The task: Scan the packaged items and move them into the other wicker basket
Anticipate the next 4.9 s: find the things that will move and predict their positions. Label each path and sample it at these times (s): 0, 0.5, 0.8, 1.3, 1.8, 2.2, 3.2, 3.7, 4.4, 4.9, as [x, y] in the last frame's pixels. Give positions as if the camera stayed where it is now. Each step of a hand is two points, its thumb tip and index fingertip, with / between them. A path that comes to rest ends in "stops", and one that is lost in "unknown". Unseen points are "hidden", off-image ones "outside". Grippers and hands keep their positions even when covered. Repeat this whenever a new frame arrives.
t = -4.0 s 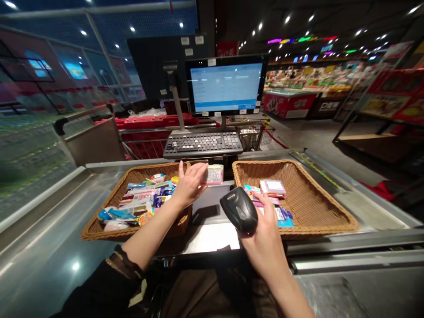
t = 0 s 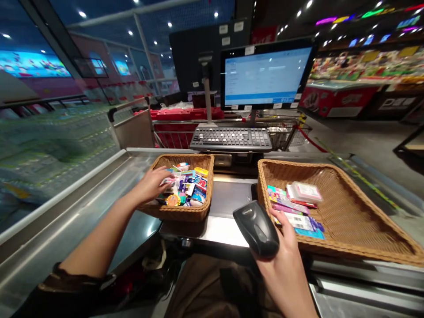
black handheld barcode scanner: [256, 229] [249, 231] [247, 231] [244, 229] [255, 232] [256, 233] [305, 247] [340, 259] [321, 251] [276, 241]
round orange lollipop: [173, 201] [173, 201] [172, 201] [219, 196] [233, 198] [233, 197] [293, 202] [316, 213] [315, 217] [315, 217]
left hand: [171, 184]/[175, 180] [154, 196]/[160, 194] [159, 195]/[163, 198] [199, 186]/[208, 188] [213, 187]/[222, 190] [215, 186]/[223, 189] [279, 197]/[278, 201] [312, 206]/[308, 207] [293, 190]/[294, 193] [191, 185]/[194, 182]
right hand: [256, 239]/[255, 222] [248, 240]/[248, 223] [247, 240]/[246, 225] [251, 241]/[245, 224] [261, 244]/[255, 224] [261, 243]/[257, 224] [307, 258]/[308, 231] [339, 270]/[337, 248] [320, 259]/[319, 237] [274, 251]/[272, 230]

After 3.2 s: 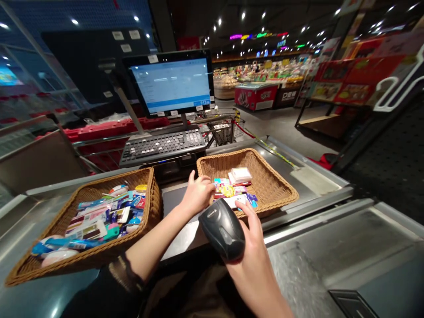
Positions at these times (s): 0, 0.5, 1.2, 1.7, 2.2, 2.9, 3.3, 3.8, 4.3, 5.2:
black handheld barcode scanner: [223, 229] [247, 226] [235, 226] [206, 234] [195, 238] [181, 243] [172, 248] [176, 246] [157, 237] [162, 241]
round orange lollipop: [227, 190] [250, 191] [252, 194] stops
long blue tube-shaped pack: [72, 244] [72, 244] [72, 244] [72, 244] [72, 244] [72, 244] [72, 244] [69, 251] [105, 215] [143, 206]
left hand: [214, 190]/[215, 194] [243, 187]/[242, 189] [224, 180]/[227, 182] [123, 212]/[128, 207] [91, 234]/[98, 228] [101, 221]/[104, 221] [84, 240]/[89, 234] [61, 253]/[79, 240] [95, 221]/[108, 208] [135, 213]/[140, 205]
right hand: [225, 238]/[223, 215] [247, 235]/[245, 218] [234, 233]/[233, 215] [205, 244]/[202, 226] [196, 248]/[192, 229] [183, 252]/[179, 230] [174, 258]/[170, 240] [179, 257]/[171, 239] [166, 247]/[156, 231] [172, 251]/[164, 235]

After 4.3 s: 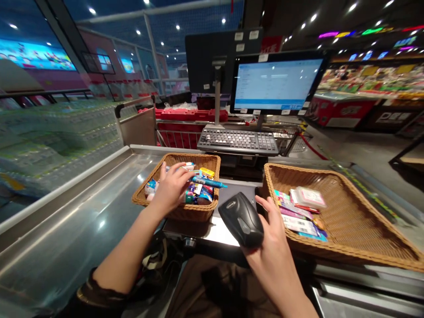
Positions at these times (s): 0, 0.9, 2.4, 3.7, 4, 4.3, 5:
black handheld barcode scanner: [241, 219] [243, 225] [337, 252] [297, 248] [279, 242] [278, 243] [258, 228]
long blue tube-shaped pack: [208, 182] [231, 186] [293, 193] [294, 211] stops
white card pack with brown and yellow contents: [177, 191] [177, 191] [177, 191] [177, 191] [177, 191] [177, 189] [210, 178]
left hand: [190, 182]/[197, 176] [214, 189]/[217, 183] [290, 209]/[291, 206] [181, 180]/[185, 178] [166, 198]/[170, 187] [169, 196]/[172, 188] [195, 184]/[203, 172]
right hand: [248, 232]/[242, 214] [252, 238]/[246, 220] [338, 259]/[335, 243] [293, 256]/[294, 242] [277, 252]/[277, 233] [276, 251]/[274, 234] [259, 238]/[257, 223]

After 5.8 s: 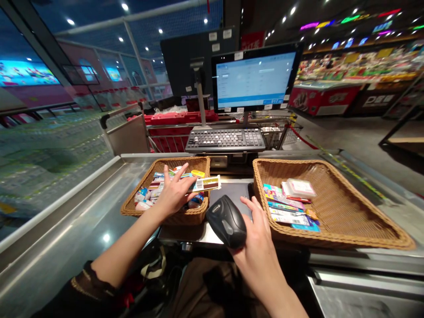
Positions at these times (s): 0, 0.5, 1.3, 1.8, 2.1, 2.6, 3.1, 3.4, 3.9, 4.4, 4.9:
black handheld barcode scanner: [227, 222] [227, 223] [253, 227] [356, 253] [360, 253] [337, 245] [288, 231] [274, 227] [250, 200] [228, 189] [222, 196]
white card pack with brown and yellow contents: [208, 184] [209, 184] [233, 179] [287, 190] [285, 197] [287, 200] stops
long white pack with purple end: hidden hidden hidden hidden hidden [168, 191] [168, 191] [168, 191] [176, 190] [193, 175] [200, 175]
left hand: [195, 191]/[199, 179] [195, 192]/[199, 181] [218, 187]/[222, 176] [282, 196]/[280, 188] [277, 203]/[278, 193] [278, 189]/[280, 184] [166, 187]/[169, 179] [159, 195]/[166, 190] [165, 191]/[169, 184] [181, 180]/[186, 174] [187, 180]/[191, 175]
right hand: [237, 235]/[229, 219] [236, 236]/[230, 223] [260, 238]/[257, 217] [353, 260]/[352, 243] [358, 262]/[354, 244] [334, 251]/[333, 235] [284, 240]/[285, 225] [271, 237]/[270, 222] [254, 212]/[251, 199] [231, 200]/[229, 185] [228, 207]/[224, 193]

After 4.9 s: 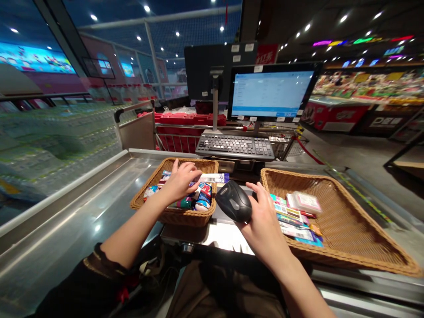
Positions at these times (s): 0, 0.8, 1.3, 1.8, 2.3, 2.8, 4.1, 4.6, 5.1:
black handheld barcode scanner: [234, 201] [237, 204] [274, 210] [355, 245] [394, 272] [389, 270] [272, 228] [270, 210] [260, 204]
long white pack with purple end: [212, 178] [217, 179] [251, 182] [304, 197] [305, 215] [301, 219] stops
flat pink and white pack: [181, 183] [181, 183] [181, 183] [181, 183] [181, 183] [181, 183] [175, 184] [230, 178] [248, 181]
left hand: [198, 182]/[201, 177] [202, 181]/[206, 177] [230, 181]/[234, 178] [276, 193]/[281, 190] [284, 212]/[282, 211] [291, 216]/[291, 212] [164, 187]/[168, 183] [214, 181]/[216, 174] [229, 184]/[234, 178]
right hand: [240, 213]/[236, 199] [245, 216]/[241, 203] [279, 221]/[277, 201] [352, 255]/[352, 240] [391, 277]/[388, 264] [387, 276]/[382, 261] [270, 239]/[269, 225] [272, 219]/[271, 202] [267, 215]/[264, 200]

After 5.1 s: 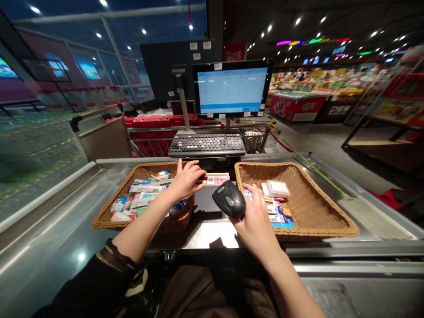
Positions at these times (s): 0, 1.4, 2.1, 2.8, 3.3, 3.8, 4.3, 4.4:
black handheld barcode scanner: [229, 200] [336, 233] [358, 239] [284, 221] [232, 219] [228, 219] [226, 212] [221, 210]
flat pink and white pack: [217, 178] [285, 191] [279, 199] [257, 200] stops
slim white pack with purple end: [144, 188] [144, 188] [144, 188] [144, 188] [144, 188] [144, 188] [170, 187] [188, 184]
left hand: [203, 184]/[206, 177] [262, 191]/[262, 187] [257, 206]/[258, 199] [194, 185]/[197, 180] [138, 205]/[146, 200] [144, 203]/[151, 195] [159, 188]/[163, 185] [172, 183]/[177, 181]
right hand: [235, 210]/[233, 195] [329, 237]/[333, 226] [349, 241]/[360, 231] [275, 227]/[280, 210] [231, 229]/[230, 215] [230, 233]/[226, 219] [228, 224]/[226, 211] [225, 221]/[222, 207]

